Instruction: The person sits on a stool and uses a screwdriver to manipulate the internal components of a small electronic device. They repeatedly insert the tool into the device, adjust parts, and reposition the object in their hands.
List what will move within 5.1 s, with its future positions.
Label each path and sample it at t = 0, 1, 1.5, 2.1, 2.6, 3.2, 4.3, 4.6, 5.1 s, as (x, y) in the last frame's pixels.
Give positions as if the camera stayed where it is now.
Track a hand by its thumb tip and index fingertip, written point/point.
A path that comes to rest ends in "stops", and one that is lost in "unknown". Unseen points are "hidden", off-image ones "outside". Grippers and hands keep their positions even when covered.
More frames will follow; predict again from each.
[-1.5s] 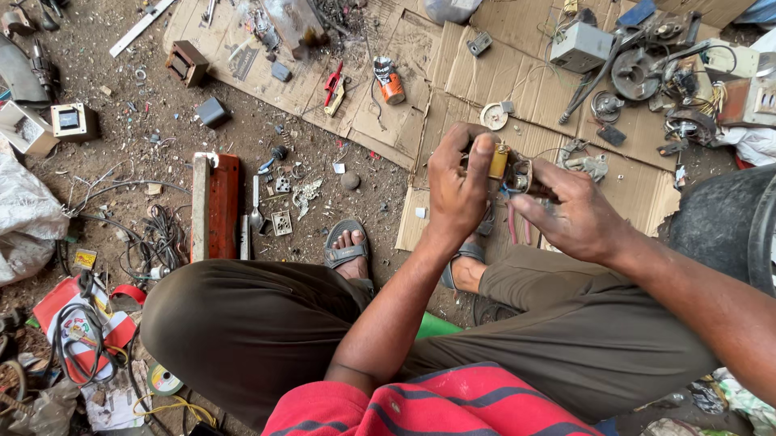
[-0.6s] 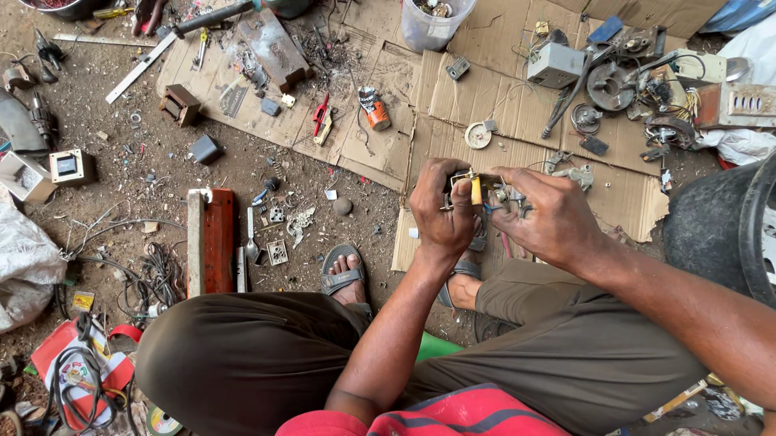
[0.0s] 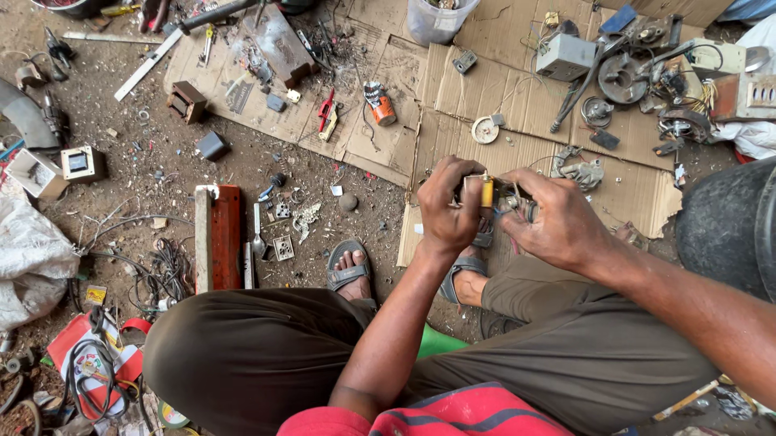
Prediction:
small metal-framed device with yellow coil: (487, 194) (488, 217) (503, 204) (327, 174) (376, 164) (431, 190) (409, 211) (418, 220) (421, 215)
left hand: (478, 176)/(476, 168) (498, 211)/(482, 190) (502, 189)/(505, 179) (268, 152)/(314, 139) (344, 139)/(367, 134) (405, 153)/(441, 163) (391, 167)/(417, 184) (396, 174)/(419, 186) (394, 178)/(433, 184)
right hand: (507, 219)/(503, 179) (506, 249)/(502, 221) (520, 212)/(517, 204) (490, 134)/(493, 117) (471, 212)/(468, 197) (546, 246)/(536, 227) (531, 248)/(520, 229) (533, 253)/(523, 236) (540, 257)/(522, 242)

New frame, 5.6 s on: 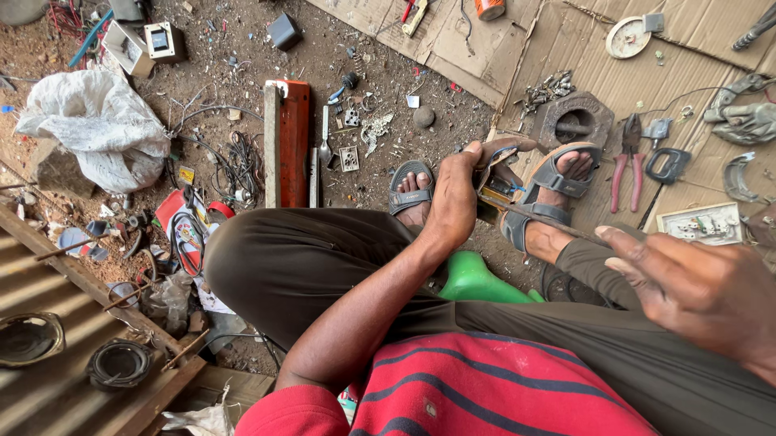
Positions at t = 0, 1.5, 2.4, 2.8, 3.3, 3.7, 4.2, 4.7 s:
small metal-framed device with yellow coil: (498, 187) (501, 188) (512, 191) (528, 191) (527, 191) (524, 191) (508, 186) (469, 177)
blue-handled screwdriver: (606, 243) (622, 244) (626, 236) (639, 229) (637, 230) (636, 228) (621, 223) (586, 199)
left hand: (474, 143)/(505, 151) (479, 164)/(509, 175) (493, 171)/(527, 157) (509, 198)/(536, 144) (506, 190)/(531, 143) (506, 188)/(532, 144) (492, 180)/(518, 143) (446, 165)/(472, 130)
right hand: (616, 275)/(600, 230) (609, 277)/(587, 242) (642, 247)/(640, 233) (652, 247)/(655, 224) (654, 250)/(662, 220) (654, 247)/(663, 218) (642, 233)/(639, 213) (604, 224)/(610, 192)

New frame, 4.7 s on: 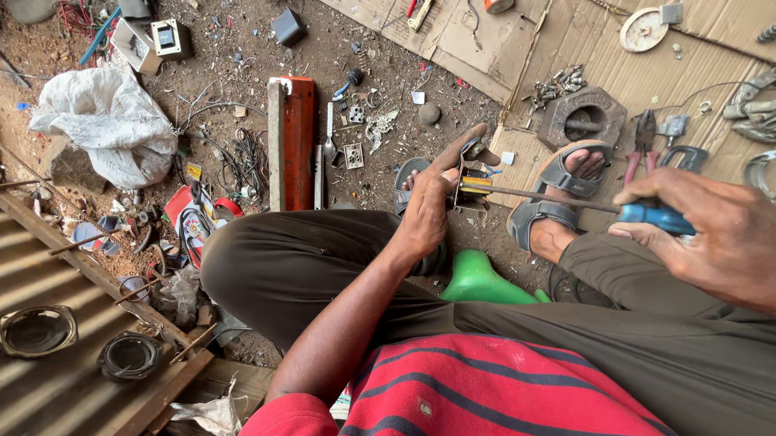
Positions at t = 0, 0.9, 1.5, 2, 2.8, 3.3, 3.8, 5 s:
small metal-framed device with yellow coil: (475, 180) (454, 171) (447, 166) (447, 165) (450, 166) (454, 170) (454, 169) (470, 175)
blue-handled screwdriver: (600, 206) (581, 183) (571, 178) (569, 177) (569, 172) (557, 173) (550, 176) (558, 177)
left hand: (451, 169)/(479, 130) (429, 157)/(447, 121) (419, 171)/(441, 113) (415, 151)/(441, 114) (415, 151)/(444, 117) (428, 169)/(449, 120) (423, 156)/(448, 122) (452, 175)/(457, 147)
right hand: (618, 233)/(627, 199) (599, 208)/(607, 172) (594, 194)/(591, 174) (590, 197)/(587, 171) (583, 198)/(591, 167) (579, 188)/(577, 171) (571, 188)/(570, 170) (559, 193)/(553, 164)

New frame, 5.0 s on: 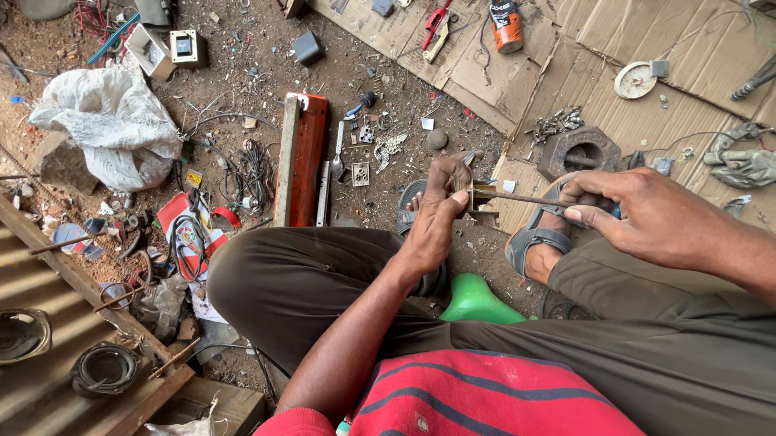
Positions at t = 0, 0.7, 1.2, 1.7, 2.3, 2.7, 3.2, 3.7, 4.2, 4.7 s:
small metal-framed device with yellow coil: (478, 196) (469, 198) (456, 199) (441, 191) (438, 176) (446, 174) (442, 179) (428, 184) (442, 171) (427, 181)
blue-handled screwdriver: (564, 203) (559, 200) (535, 194) (507, 188) (453, 152) (461, 143) (455, 148) (453, 134) (468, 155) (498, 163)
left hand: (461, 194)/(467, 168) (449, 183)/(459, 177) (444, 172)/(450, 171) (430, 159)/(431, 170) (420, 158)/(423, 168) (433, 162)/(433, 153) (426, 156)/(435, 158) (414, 161)/(416, 144) (438, 174)/(431, 134) (413, 180)/(432, 125)
right hand: (565, 218)/(559, 191) (560, 214)/(557, 197) (547, 205)/(549, 193) (517, 198)/(526, 185) (438, 169)/(442, 158) (448, 163)/(452, 151) (450, 175)/(456, 168) (443, 159)/(450, 153) (446, 178)/(438, 157) (473, 181)/(472, 161)

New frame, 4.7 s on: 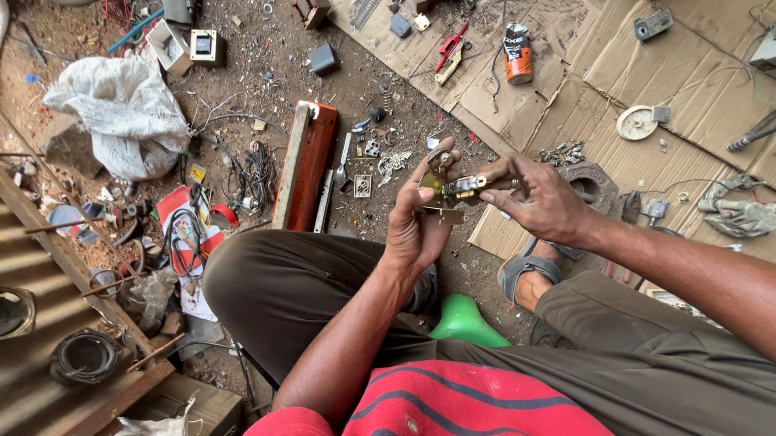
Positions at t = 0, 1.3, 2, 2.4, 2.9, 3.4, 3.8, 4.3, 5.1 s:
small metal-framed device with yellow coil: (439, 194) (453, 221) (468, 244) (476, 246) (475, 246) (481, 252) stops
blue-handled screwdriver: (509, 184) (591, 250) (601, 294) (597, 312) (595, 305) (595, 299) (602, 291) (591, 296) (592, 298)
left hand: (426, 191)/(449, 140) (470, 255)/(467, 186) (491, 272)/(485, 195) (497, 277)/(488, 205) (499, 275)/(488, 207) (503, 274)/(494, 223) (462, 246)/(476, 221) (455, 240)/(464, 238) (459, 238)/(462, 238)
right hand: (483, 199)/(483, 180) (563, 248)/(556, 237) (629, 335)/(597, 288) (622, 340)/(600, 299) (620, 338)/(599, 295) (622, 331)/(604, 291) (626, 323)/(611, 287) (609, 329)/(608, 293) (608, 325)/(611, 298)

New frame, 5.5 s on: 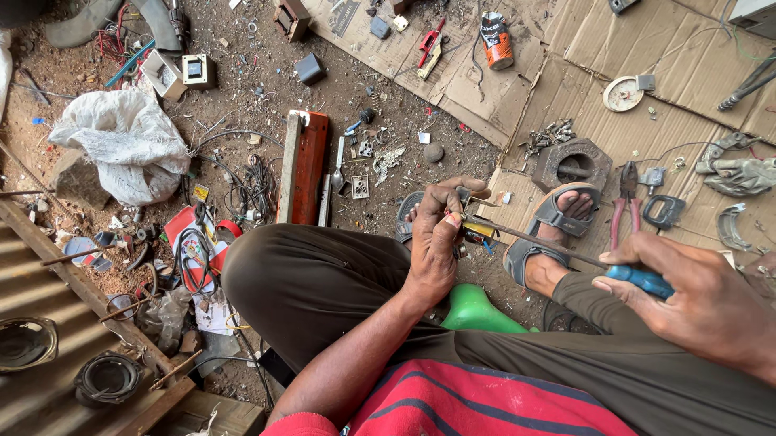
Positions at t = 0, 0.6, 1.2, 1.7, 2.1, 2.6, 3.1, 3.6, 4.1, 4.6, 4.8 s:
small metal-framed device with yellow coil: (479, 223) (477, 223) (476, 228) (478, 229) (480, 226) (492, 214) (514, 224) (527, 240) (532, 244) (538, 248) (550, 248)
blue-handled screwdriver: (590, 260) (585, 256) (587, 264) (589, 261) (596, 255) (633, 228) (539, 228) (540, 223) (592, 184) (532, 229) (549, 223)
left hand: (454, 212)/(459, 213) (454, 213)/(459, 207) (507, 253)/(481, 179) (505, 248)/(481, 181) (505, 251)/(480, 175) (463, 232)/(494, 173) (485, 210)/(527, 204) (530, 273)/(535, 226) (529, 272)/(537, 217) (534, 260)/(550, 250) (530, 270)/(541, 237)
right hand: (608, 291)/(615, 261) (603, 290)/(601, 258) (603, 289)/(603, 259) (605, 285)/(607, 258) (608, 281)/(610, 253) (630, 252)/(633, 231) (552, 270)/(547, 212) (558, 263)/(539, 215) (584, 224)/(585, 191) (557, 279)/(538, 223) (568, 281)/(542, 225)

